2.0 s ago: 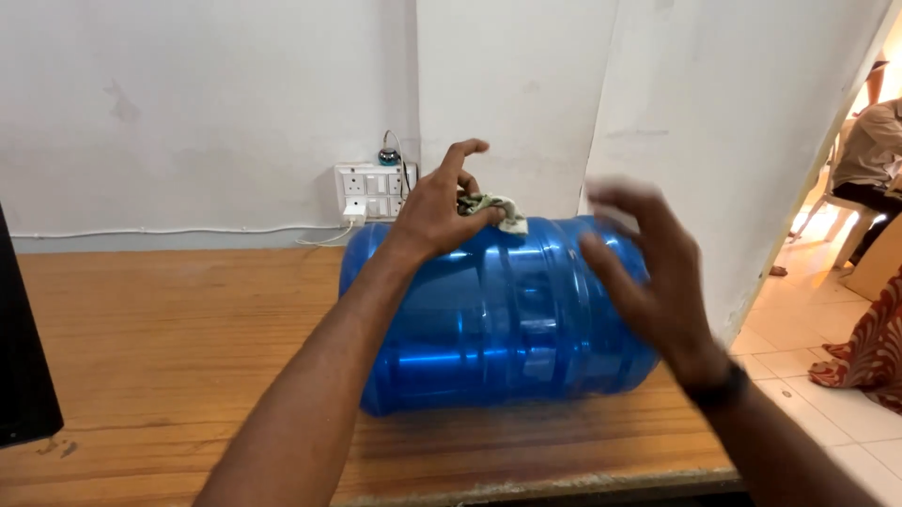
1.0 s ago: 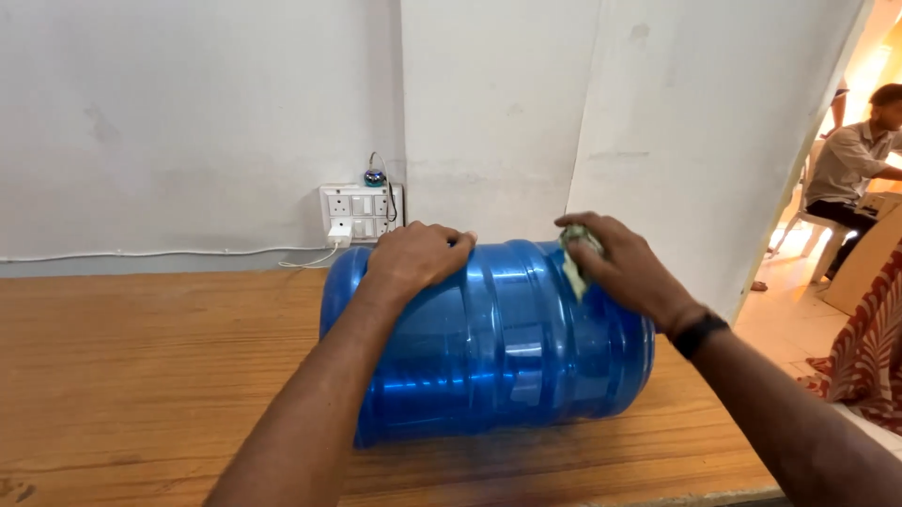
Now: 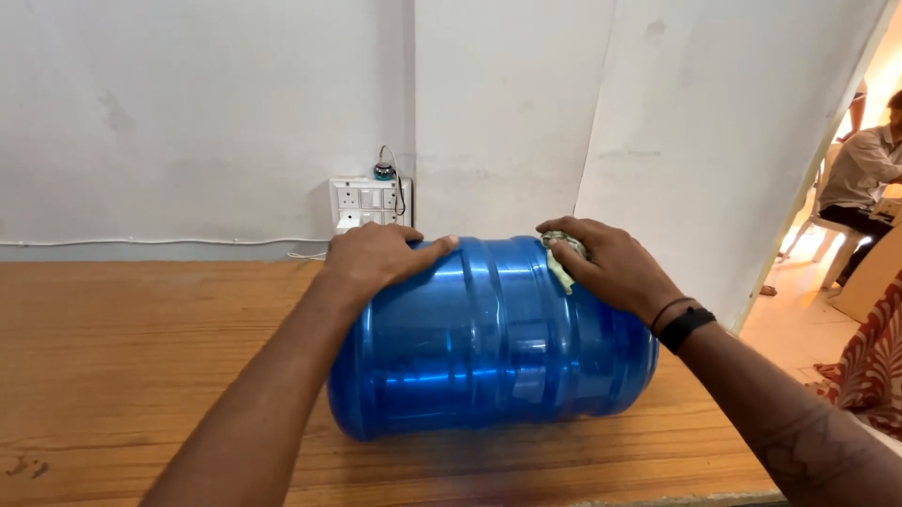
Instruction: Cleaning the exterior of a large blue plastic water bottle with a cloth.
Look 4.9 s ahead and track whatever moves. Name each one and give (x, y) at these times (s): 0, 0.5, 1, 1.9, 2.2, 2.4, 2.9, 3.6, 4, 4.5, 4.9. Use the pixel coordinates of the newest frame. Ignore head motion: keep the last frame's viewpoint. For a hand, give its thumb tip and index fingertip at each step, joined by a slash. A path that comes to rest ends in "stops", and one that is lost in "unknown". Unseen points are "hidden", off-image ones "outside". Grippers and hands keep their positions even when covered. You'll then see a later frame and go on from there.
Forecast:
pale green patterned cloth: (562, 256) (519, 265) (520, 262) (518, 337) (591, 277) (586, 331) (541, 324) (571, 291) (560, 296) (539, 272) (460, 256)
left hand: (459, 249)/(418, 246) (454, 248)/(417, 257) (451, 249)/(414, 256) (450, 248)/(414, 254) (449, 248)/(415, 256) (451, 250)/(416, 258) (450, 249)/(416, 258) (443, 208)/(412, 258) (447, 211)/(408, 261) (421, 213)/(423, 249) (436, 213)/(419, 249)
right hand: (550, 243)/(542, 229) (507, 261)/(509, 231) (509, 269)/(503, 242) (515, 351)/(491, 312) (594, 258)/(581, 235) (586, 332)/(573, 290) (540, 316)/(526, 279) (570, 282)/(570, 259) (565, 316)/(556, 286) (545, 275)/(535, 241) (468, 269)/(455, 231)

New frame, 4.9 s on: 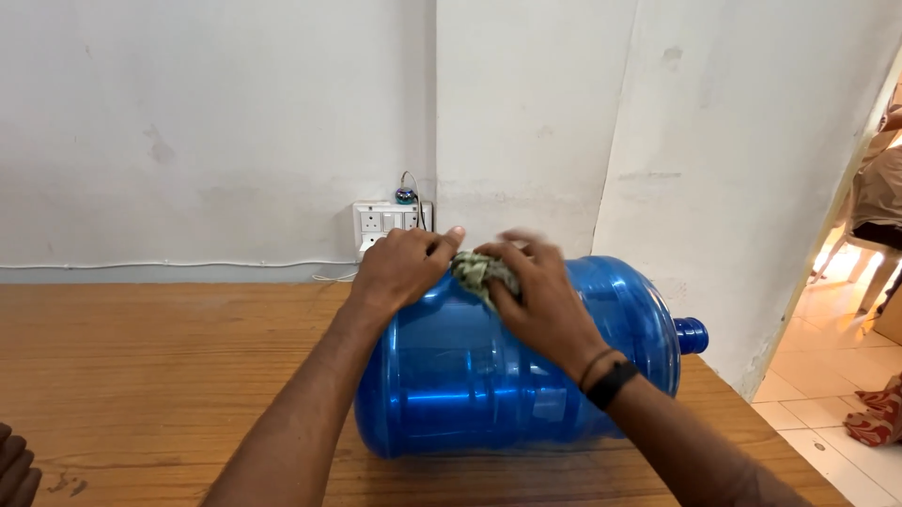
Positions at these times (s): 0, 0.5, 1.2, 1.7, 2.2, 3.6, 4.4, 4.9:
pale green patterned cloth: (482, 275) (485, 283) (447, 281) (403, 268) (437, 264) (613, 281) (566, 318) (478, 373)
left hand: (459, 232)/(441, 267) (469, 280)/(469, 253) (437, 293)/(436, 274) (400, 279)/(402, 257) (438, 260)/(428, 245) (455, 265)/(433, 263) stops
right hand: (489, 288)/(477, 250) (542, 238)/(535, 220) (538, 263)/(541, 259) (538, 262)/(541, 261) (538, 264)/(541, 260) (607, 291)/(589, 275) (566, 344)/(544, 318) (496, 400)/(467, 366)

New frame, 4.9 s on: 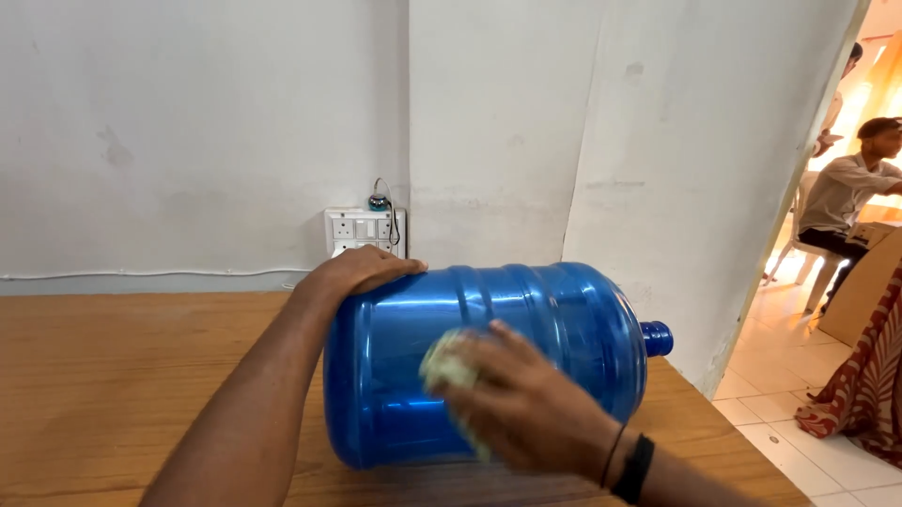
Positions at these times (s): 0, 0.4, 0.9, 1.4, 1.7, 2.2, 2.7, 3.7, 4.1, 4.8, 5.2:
pale green patterned cloth: (451, 370) (505, 293) (557, 276) (501, 278) (507, 266) (534, 277) (459, 318) (478, 390) (443, 344) (516, 280) (516, 265)
left hand: (424, 268)/(404, 270) (427, 265)/(409, 269) (426, 263)/(405, 267) (426, 263)/(406, 272) (408, 239)/(392, 241) (520, 273)/(522, 250) (417, 336)/(437, 310) (456, 392)/(485, 348) (412, 362)/(433, 301) (499, 276)/(495, 217) (465, 257)/(429, 234)
right hand: (469, 397)/(439, 364) (502, 303)/(491, 280) (549, 269)/(540, 253) (513, 274)/(488, 249) (518, 271)/(501, 247) (540, 226)/(521, 231) (511, 251)/(509, 251) (507, 260)/(509, 258) (507, 258)/(509, 258) (513, 242)/(501, 233) (503, 281)/(499, 245)

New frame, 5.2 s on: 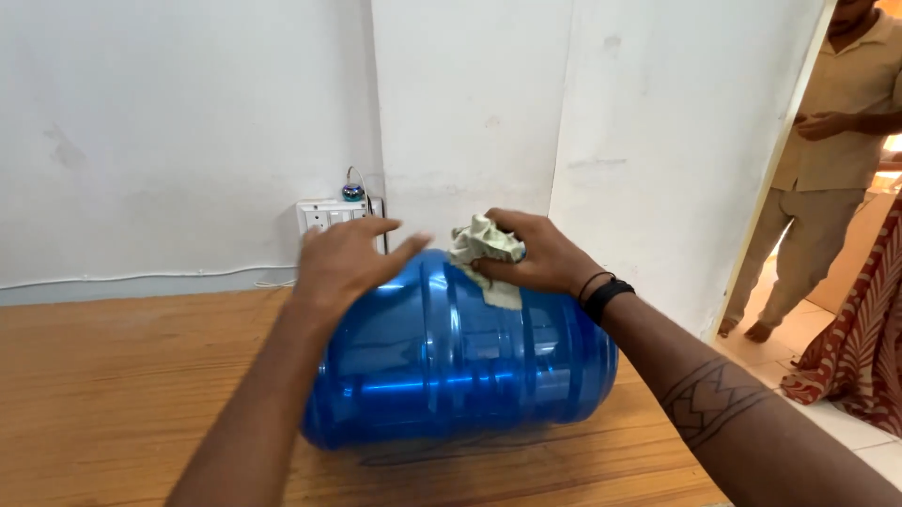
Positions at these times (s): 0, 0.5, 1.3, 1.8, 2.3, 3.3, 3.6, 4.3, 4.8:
pale green patterned cloth: (488, 253) (503, 272) (487, 314) (537, 293) (568, 315) (458, 309) (455, 314) (438, 354) (463, 292)
left hand: (434, 247)/(398, 225) (414, 261)/(380, 250) (414, 263)/(383, 253) (411, 262)/(381, 256) (413, 262)/(381, 256) (413, 262)/(382, 256) (410, 257)/(385, 254) (405, 253)/(384, 253) (402, 255)/(381, 255)
right hand: (475, 271)/(470, 233) (485, 273)/(472, 247) (478, 345)/(447, 297) (519, 314)/(506, 270) (550, 323)/(543, 288) (456, 329)/(438, 279) (444, 325)/(435, 283) (435, 373)/(402, 318) (477, 283)/(452, 246)

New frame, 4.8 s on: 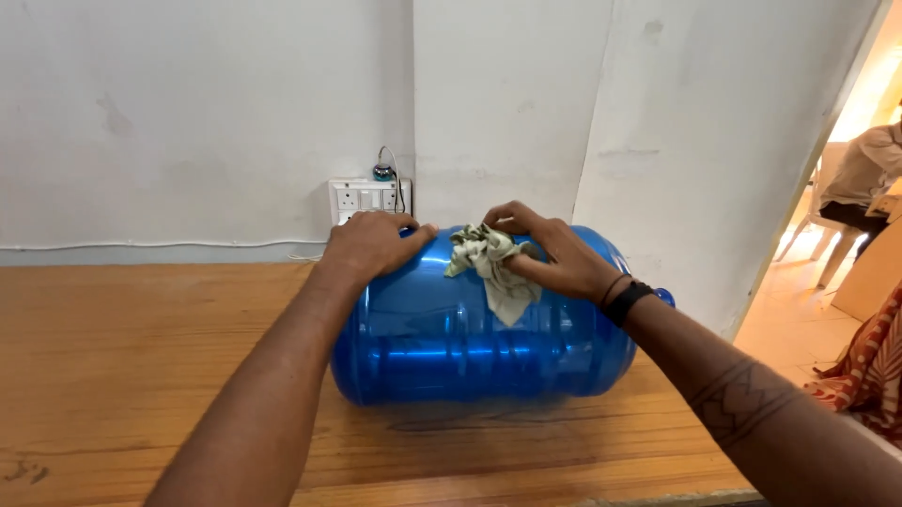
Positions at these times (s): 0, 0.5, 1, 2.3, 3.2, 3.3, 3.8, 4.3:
pale green patterned cloth: (495, 268) (477, 243) (441, 245) (420, 263) (463, 287) (449, 272) (468, 273) (482, 274)
left hand: (435, 231)/(414, 231) (474, 220)/(463, 189) (424, 237)/(429, 218) (407, 253)/(413, 218) (456, 285)/(463, 247) (442, 268)/(452, 236) (458, 263)/(465, 234) (472, 262)/(475, 231)
right hand: (509, 260)/(486, 223) (492, 242)/(479, 211) (494, 234)/(484, 224) stops

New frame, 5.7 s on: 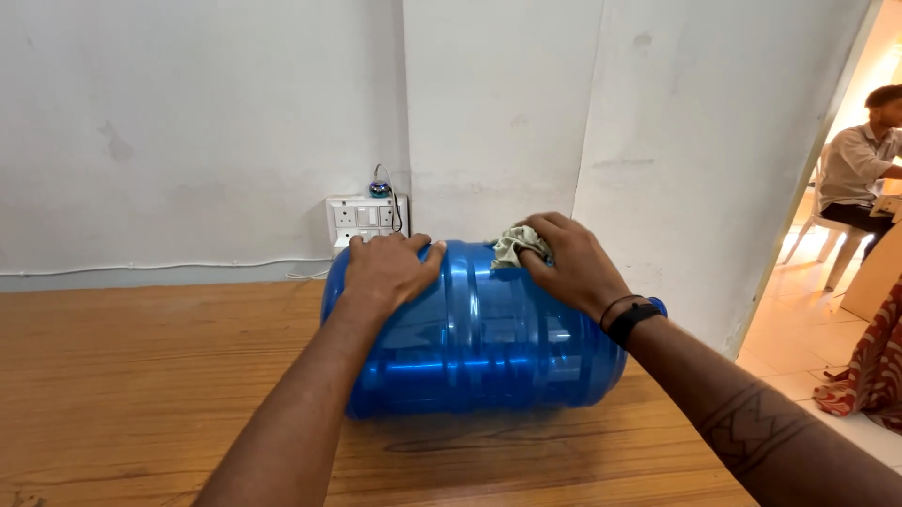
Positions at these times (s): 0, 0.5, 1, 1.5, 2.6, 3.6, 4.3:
pale green patterned cloth: (517, 246) (541, 255) (551, 259) (513, 285) (517, 291) (506, 334) (507, 310)
right hand: (525, 252)/(518, 231) (543, 263)/(540, 244) (554, 268)/(548, 244) (524, 305)/(505, 268) (522, 309)/(499, 270) (516, 332)/(475, 299) (514, 307)/(490, 265)

